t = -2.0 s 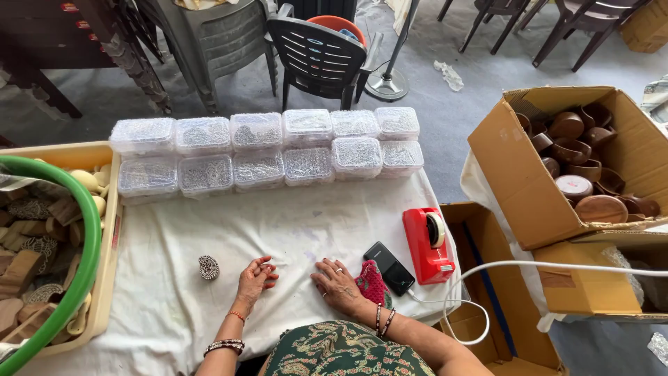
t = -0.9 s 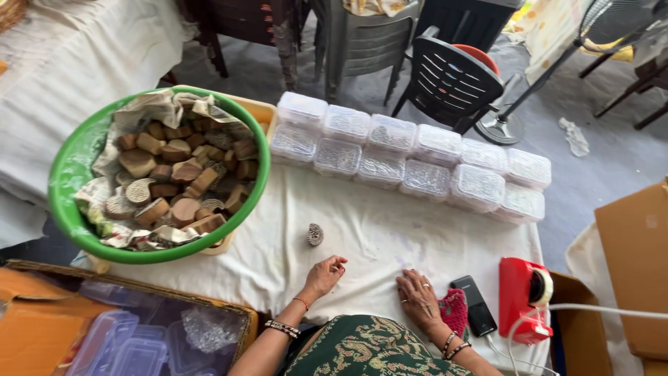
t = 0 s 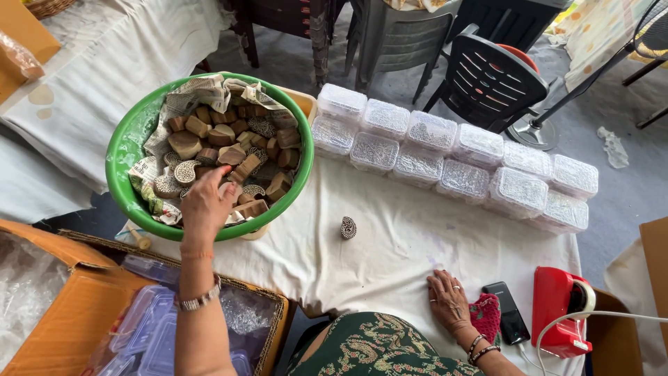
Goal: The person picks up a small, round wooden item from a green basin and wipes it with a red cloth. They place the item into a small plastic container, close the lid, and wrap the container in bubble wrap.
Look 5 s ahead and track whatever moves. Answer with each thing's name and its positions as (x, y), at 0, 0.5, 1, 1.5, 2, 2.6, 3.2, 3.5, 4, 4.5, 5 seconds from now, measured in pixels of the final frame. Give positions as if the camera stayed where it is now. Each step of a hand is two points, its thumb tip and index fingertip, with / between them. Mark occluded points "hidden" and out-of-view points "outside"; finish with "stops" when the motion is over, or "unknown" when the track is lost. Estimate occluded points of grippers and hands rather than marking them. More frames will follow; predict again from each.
paisley-shaped carved wooden block: (348, 228) (348, 228) (348, 228) (345, 226) (345, 199) (249, 156) stops
round carved wooden block: (231, 192) (233, 194) (254, 179) hidden hidden (307, 218) (336, 212) (371, 230) (392, 234) (371, 232) (376, 234)
red patterned cloth: (485, 315) (485, 315) (485, 315) (485, 315) (485, 315) (485, 315) (496, 304) (489, 312) (466, 293) (451, 264) (388, 245)
left hand: (235, 185)/(227, 170) (241, 202)/(235, 184) (250, 178)/(255, 164) (363, 235)/(344, 216) (361, 204)/(347, 193) (297, 196)/(316, 194) (330, 198)/(343, 204) (374, 215)/(383, 215) (392, 216)/(404, 220) (369, 220)/(382, 218) (372, 227)/(387, 228)
right hand: (431, 290)/(430, 277) (429, 289)/(430, 278) (428, 287)/(428, 277) (431, 287)/(430, 278) (432, 287)/(430, 277) (429, 296)/(429, 286) (467, 322)/(457, 307) (483, 292)/(478, 273) (444, 318)/(439, 284) (452, 246)/(449, 242) (387, 229)/(387, 218)

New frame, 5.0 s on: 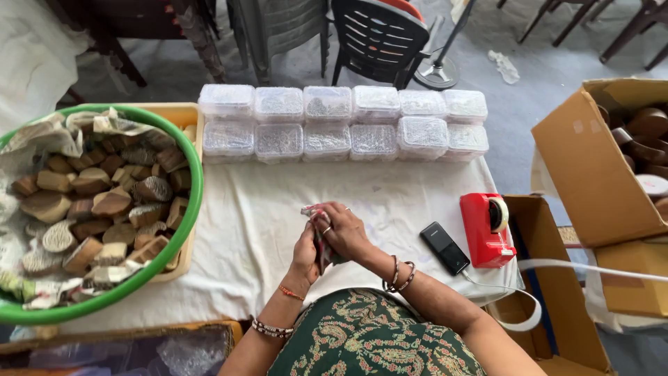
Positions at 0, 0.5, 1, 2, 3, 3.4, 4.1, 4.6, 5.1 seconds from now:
round carved wooden block: (320, 225) (324, 224) (327, 224) (320, 227) (323, 227) (325, 226) (331, 225) (335, 224) (342, 224)
red patterned cloth: (323, 238) (319, 224) (354, 225) (346, 216) (331, 229) (334, 214) (327, 223) (359, 231) (354, 234)
left hand: (310, 222)/(325, 218) (314, 222)/(327, 217) (312, 221)/(324, 205) (306, 216)/(326, 216) (324, 212)/(340, 214) (315, 208)/(331, 212) (320, 218)/(336, 216) (330, 212)/(345, 216) (340, 217)/(351, 217)
right hand: (319, 221)/(317, 210) (316, 226)/(317, 213) (352, 206)/(353, 197) (342, 216)/(343, 199) (326, 213)/(324, 200) (327, 222)/(324, 207) (324, 233)/(324, 213) (360, 200)/(357, 195) (355, 198)/(348, 194)

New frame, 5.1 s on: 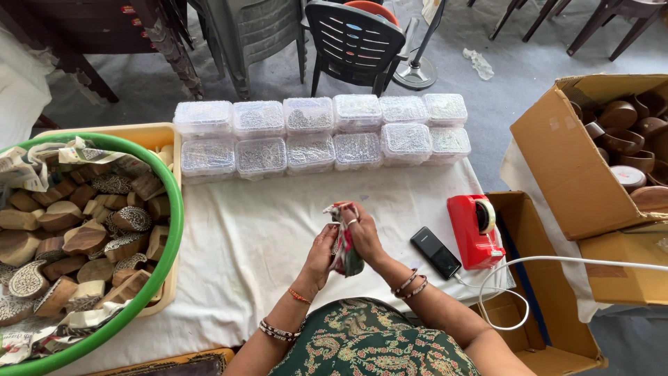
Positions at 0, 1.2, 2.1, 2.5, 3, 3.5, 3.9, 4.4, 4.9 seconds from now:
round carved wooden block: (333, 235) (331, 230) (318, 236) (313, 238) (305, 235) stops
leaf-patterned carved wooden block: (86, 237) (86, 237) (86, 237) (86, 237) (86, 237) (91, 229) (96, 223) (230, 211) (302, 223)
red patterned cloth: (345, 244) (350, 254) (350, 258) (368, 247) (374, 249) (374, 251) (374, 251) (373, 252) (350, 224)
left hand: (331, 228)/(342, 227) (331, 224)/(325, 218) (338, 236)/(347, 235) (313, 232)/(311, 226) (307, 222)/(300, 208) (113, 226)/(100, 202) (109, 228)/(84, 206) (207, 204)/(235, 186) (284, 211)/(306, 206)
right hand: (345, 208)/(338, 204) (346, 224)/(344, 212) (347, 222)/(341, 222) (363, 245)/(368, 226) (369, 252)/(373, 232) (370, 253)/(373, 233) (369, 254)/(373, 233) (372, 252)/(372, 234) (351, 220)/(353, 207)

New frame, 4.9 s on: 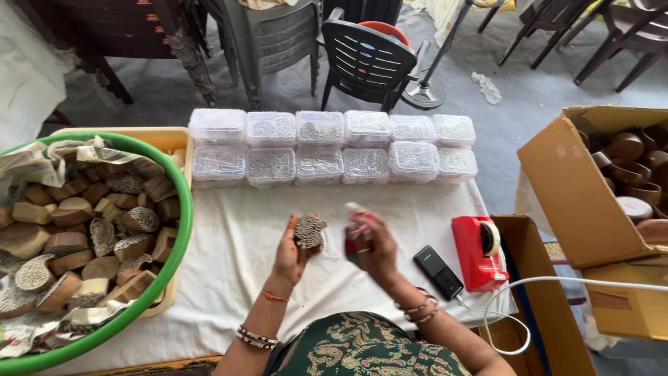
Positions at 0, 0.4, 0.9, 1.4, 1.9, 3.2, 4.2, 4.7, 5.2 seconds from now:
leaf-patterned carved wooden block: (308, 231) (327, 248) (326, 244) (326, 240) (318, 240) (312, 236) (313, 234) (315, 238) (327, 255)
red patterned cloth: (356, 234) (344, 250) (327, 240) (350, 254) (343, 268) (324, 243) (327, 248) (338, 245) (343, 251)
left hand: (291, 219)/(313, 214) (321, 232)/(333, 232) (317, 232)/(332, 232) (315, 226)/(332, 234) (300, 224)/(324, 222) (295, 223)/(315, 222) (301, 219)/(317, 222) (300, 222)/(315, 223) (318, 236)/(331, 238)
right hand: (357, 230)/(360, 217) (340, 222)/(339, 213) (324, 244)/(324, 230) (345, 228)/(341, 216) (341, 240)/(337, 233) (327, 252)/(324, 236) (333, 257)/(318, 244) (348, 246)/(341, 227) (340, 236)/(340, 221)

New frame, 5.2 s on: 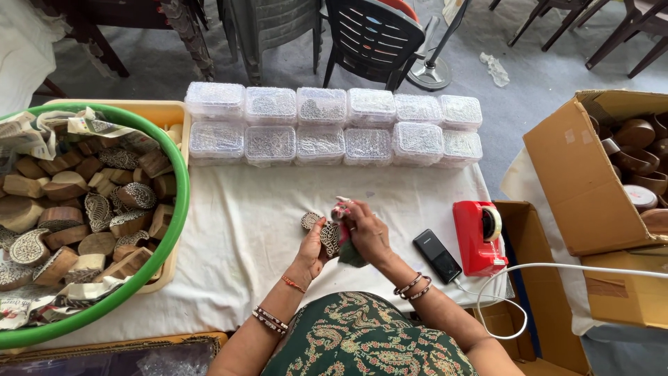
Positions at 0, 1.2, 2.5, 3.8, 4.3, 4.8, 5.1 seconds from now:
leaf-patterned carved wooden block: (330, 237) (327, 211) (337, 216) stops
red patterned cloth: (347, 234) (379, 256) (384, 261) stops
small clear lidded plastic container: hidden hidden hidden hidden hidden (77, 374) (191, 334)
left hand: (321, 218)/(335, 221) (322, 205)/(317, 200) (273, 267)/(267, 255) (111, 371)/(104, 371) unknown
right hand: (345, 219)/(345, 203) (378, 247)/(380, 235) stops

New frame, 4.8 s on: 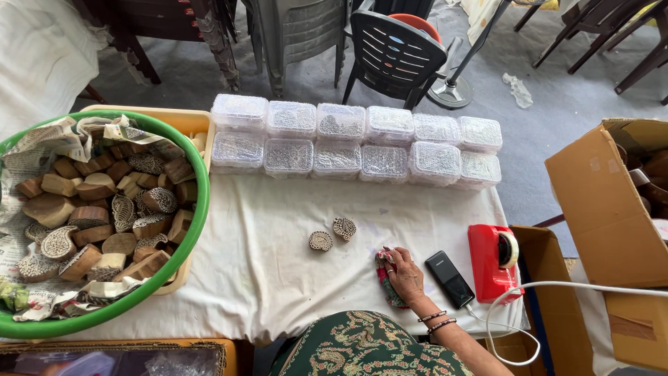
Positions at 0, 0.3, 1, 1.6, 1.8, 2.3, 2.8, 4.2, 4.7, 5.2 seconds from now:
leaf-patterned carved wooden block: (344, 228) (344, 228) (344, 228) (344, 228) (344, 228) (352, 230) hidden (346, 194) (355, 193) (348, 188)
red patterned cloth: (388, 277) (387, 277) (386, 274) (387, 274) (386, 272) (388, 265) (365, 214) (343, 212) (358, 217) (355, 211)
small clear lidded plastic container: (86, 367) (196, 334) (294, 224) (276, 211) stops
left hand: (80, 372)/(70, 353) (198, 337)/(189, 312) (289, 258)/(285, 242) (323, 237)/(320, 217) (342, 243)/(347, 214) (350, 239)/(351, 218) (358, 221)/(372, 219) (342, 194)/(349, 187) (344, 188)/(348, 184) (341, 185)/(350, 183)
right hand: (387, 265)/(390, 253) (386, 264)/(390, 253) (386, 262)/(389, 251) (386, 264)/(389, 252) (386, 265)/(392, 247) (379, 276)/(379, 259) (369, 213)/(371, 202) (351, 218)/(354, 209) (364, 221)/(365, 211) (355, 215)/(360, 208)

